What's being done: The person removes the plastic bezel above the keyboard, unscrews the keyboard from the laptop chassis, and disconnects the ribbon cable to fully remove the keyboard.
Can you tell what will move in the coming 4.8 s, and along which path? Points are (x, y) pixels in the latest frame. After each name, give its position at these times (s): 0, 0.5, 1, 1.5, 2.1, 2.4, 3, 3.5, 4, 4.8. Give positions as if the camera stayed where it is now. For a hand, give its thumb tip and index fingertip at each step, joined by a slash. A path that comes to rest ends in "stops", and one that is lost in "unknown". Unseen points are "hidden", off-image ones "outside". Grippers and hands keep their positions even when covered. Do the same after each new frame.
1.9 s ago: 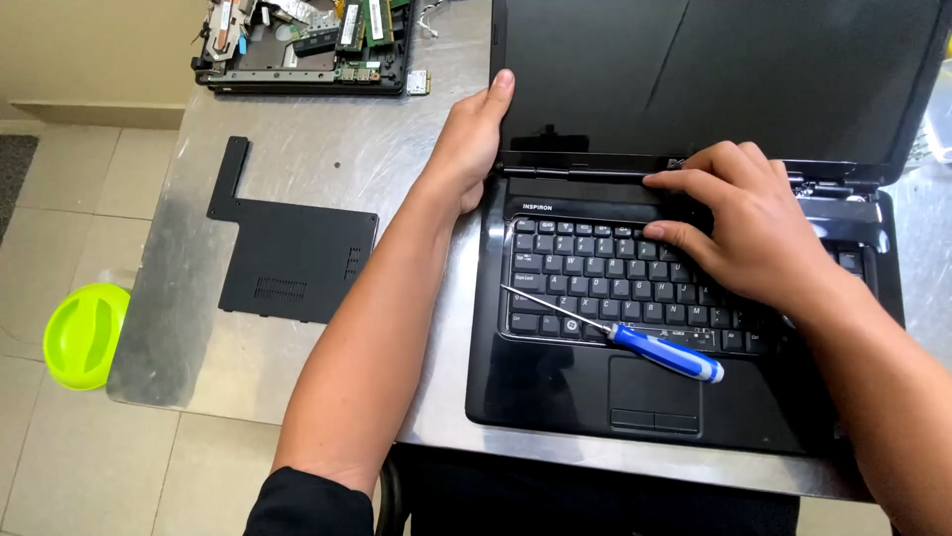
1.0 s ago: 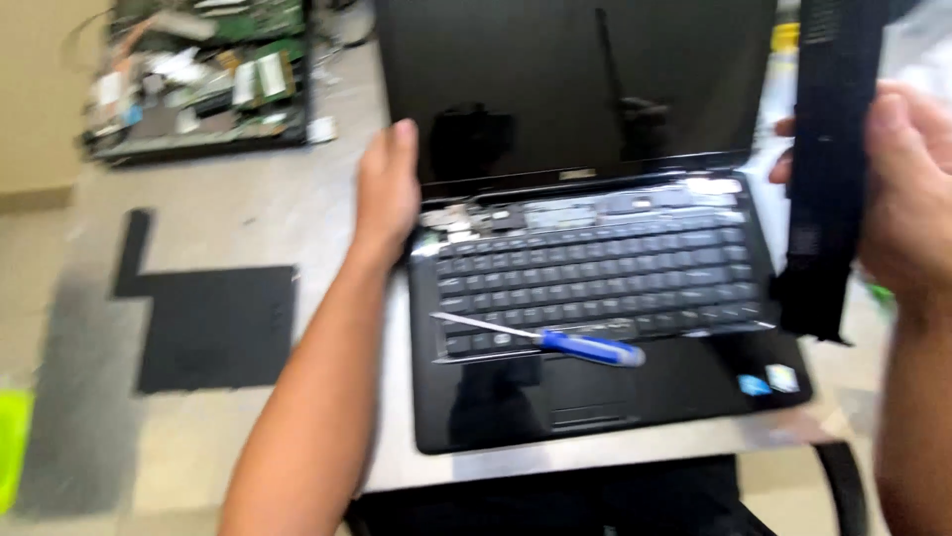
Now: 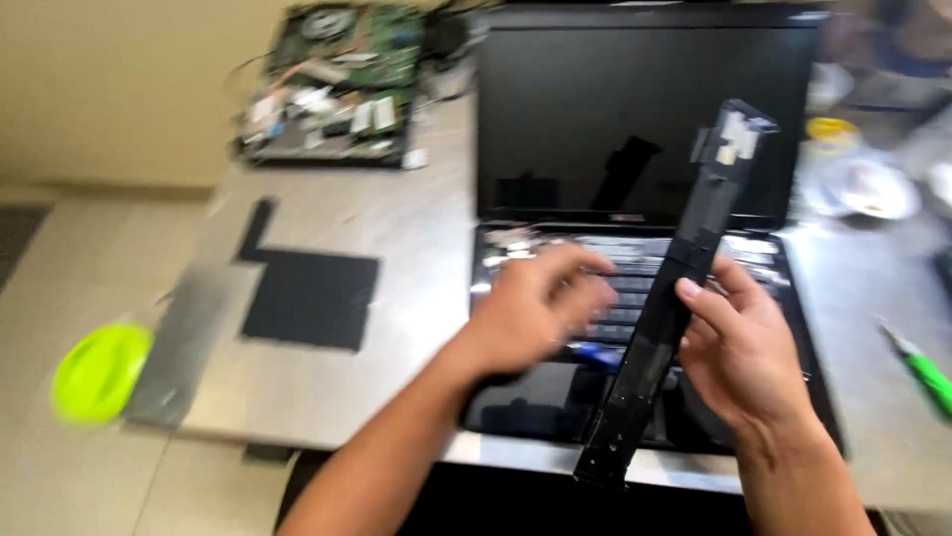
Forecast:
long black plastic keyboard bezel: (677, 290) (360, 295) (251, 291) (241, 300) stops
blue-handled screwdriver: (583, 351) (583, 351) (583, 351) (583, 351) (619, 348) (867, 262) (850, 308) (848, 295) (839, 311) (811, 190)
left hand: (608, 292)/(613, 276) (320, 307)/(334, 289) (210, 307)/(228, 293) (352, 223)/(350, 197) (501, 235)/(478, 242) (498, 234)/(476, 236) (514, 235)/(499, 230) (537, 279)/(516, 257) (546, 281)/(536, 239) (585, 293)/(591, 228)
right hand: (677, 286)/(675, 254) (538, 357)/(524, 322) (714, 338)/(691, 296) (759, 300)/(750, 262) (657, 365)/(655, 340) (875, 305)/(888, 297) (861, 338)/(875, 335) (826, 294)/(838, 268) (845, 335)/(832, 300) (778, 196)/(783, 166)

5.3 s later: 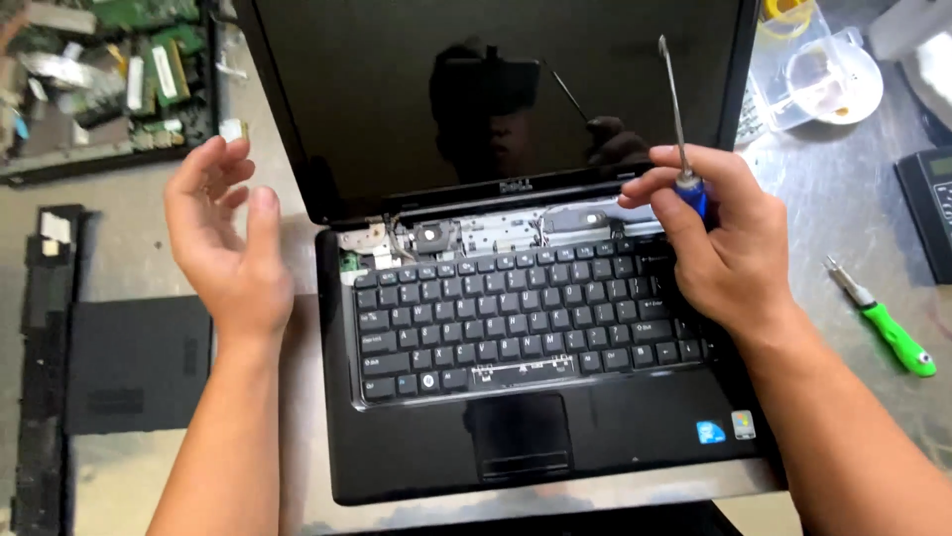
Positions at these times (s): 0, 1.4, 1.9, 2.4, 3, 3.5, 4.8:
blue-handled screwdriver: (689, 185) (779, 103) (874, 170) (715, 180) (690, 171) (686, 167) (674, 196)
left hand: (259, 192)/(218, 148) (322, 172)/(329, 127) (328, 169)/(328, 129) (344, 171)/(325, 129) (347, 174)/(326, 132) (346, 173)/(324, 127) (568, 301)/(580, 246)
right hand: (661, 188)/(661, 157) (770, 144)/(869, 145) outside/(930, 136) (785, 110)/(833, 48) (756, 102)/(790, 59) (747, 114)/(774, 59) (679, 230)/(698, 118)

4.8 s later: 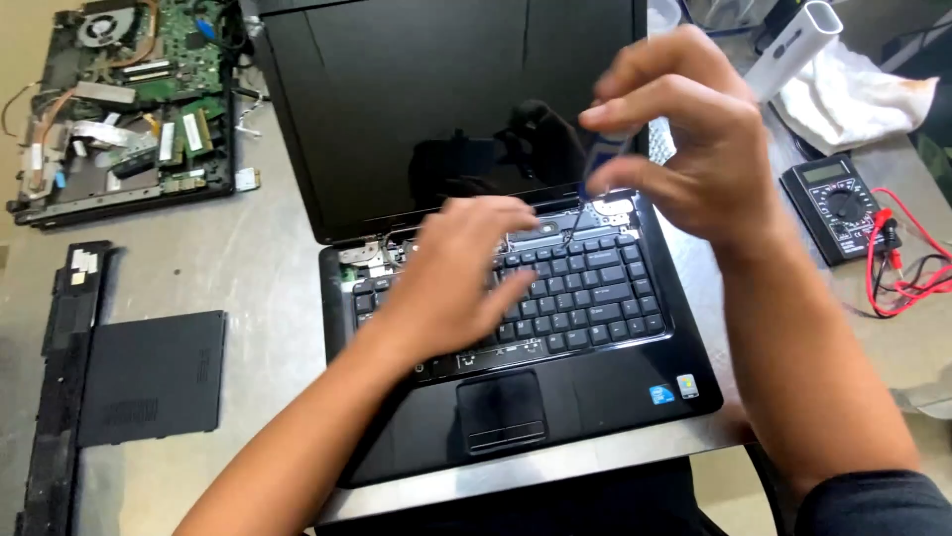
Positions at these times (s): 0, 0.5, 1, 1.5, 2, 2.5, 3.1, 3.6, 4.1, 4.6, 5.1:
blue-handled screwdriver: (592, 179) (603, 172) (612, 172) (603, 180) (610, 175) (603, 177) (612, 179) stops
left hand: (531, 274)/(535, 229) (562, 310)/(570, 261) stops
right hand: (591, 191)/(594, 121) (619, 176)/(662, 114) (634, 162)/(686, 114) (623, 164)/(659, 113) (658, 152)/(672, 104) (616, 185)/(664, 114) (664, 155)/(677, 113) (651, 162)/(685, 109) (665, 163)/(688, 123) (636, 154)/(685, 111) (656, 168)/(692, 123)

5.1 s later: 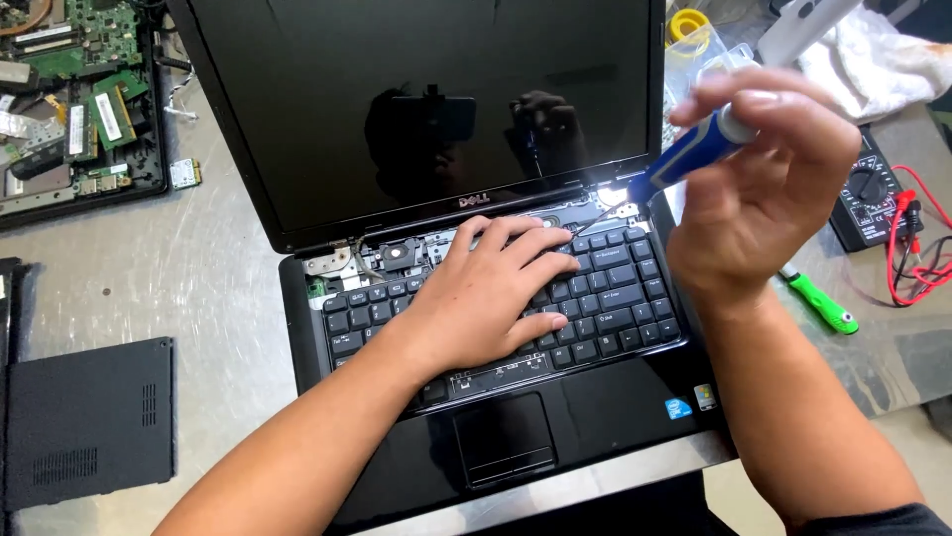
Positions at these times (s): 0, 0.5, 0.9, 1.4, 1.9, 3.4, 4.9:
blue-handled screwdriver: (646, 186) (645, 184) (648, 181) (676, 178) (733, 132) (722, 178) outside
left hand: (561, 324)/(572, 268) (563, 325)/(574, 266) (562, 325)/(571, 267) (547, 263)/(544, 227) (554, 258)/(527, 261) (558, 263)/(546, 273) (633, 198)/(673, 202)
right hand: (711, 174)/(758, 112) (721, 151)/(757, 105) (728, 154)/(757, 101) (817, 146)/(879, 92) (901, 110)/outside (699, 193)/(708, 199) outside

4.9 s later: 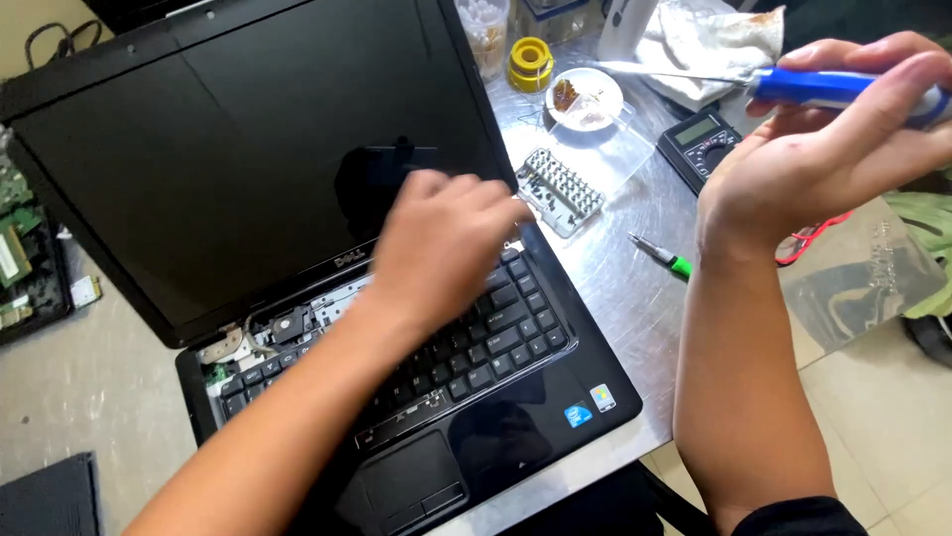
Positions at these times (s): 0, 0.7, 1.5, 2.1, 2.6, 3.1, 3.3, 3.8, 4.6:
blue-handled screwdriver: (773, 85) (584, 104) (294, 297) (269, 299) (226, 308) (199, 322) (212, 305) (175, 326) (186, 318)
left hand: (484, 226)/(520, 222) (174, 355)/(178, 344) (286, 382)/(284, 349) (308, 395)/(283, 348) (310, 395)/(287, 348) (317, 363)/(278, 350) stops
right hand: (926, 65)/(893, 72) (600, 109)/(578, 88) (312, 266)/(322, 198) (284, 270)/(299, 212) (243, 277)/(233, 224) (197, 291)/(219, 236) (241, 262)/(224, 219) (195, 335)/(212, 253) (209, 296)/(207, 252)

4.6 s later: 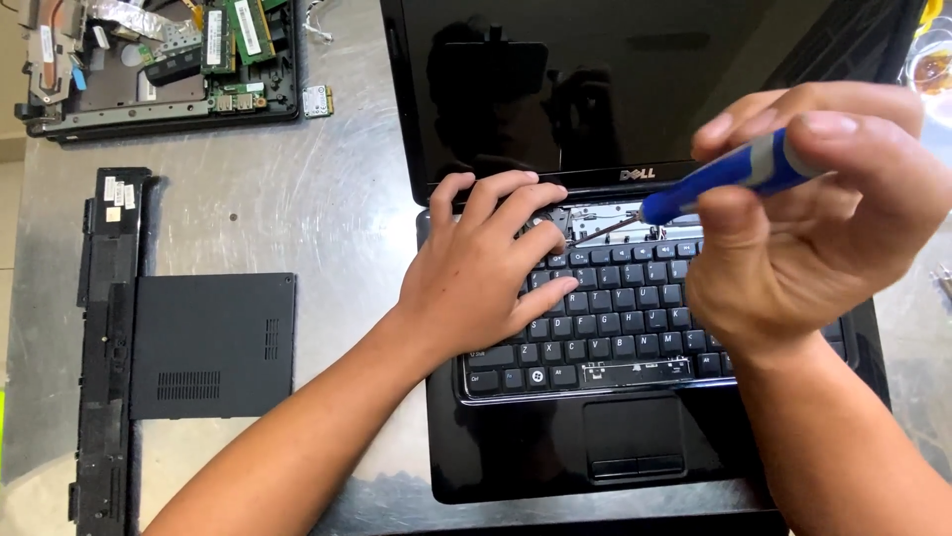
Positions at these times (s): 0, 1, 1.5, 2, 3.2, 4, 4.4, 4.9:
blue-handled screwdriver: (662, 207) (660, 221) (666, 211) (662, 208) (664, 202) (691, 205) (699, 200) (741, 186)
left hand: (567, 283)/(545, 255) (568, 276)/(547, 256) (569, 278)/(550, 254) (566, 272)/(550, 255) (563, 270)/(550, 255) (556, 256)/(544, 251) (557, 253)/(542, 254) (566, 266)/(537, 260)
right hand: (726, 192)/(821, 137) (720, 227)/(822, 165) (816, 203)/(839, 136) (768, 186)/(898, 109) (763, 180)/(834, 125) (854, 187)/(950, 98) (871, 179)/outside (947, 168)/(944, 89)

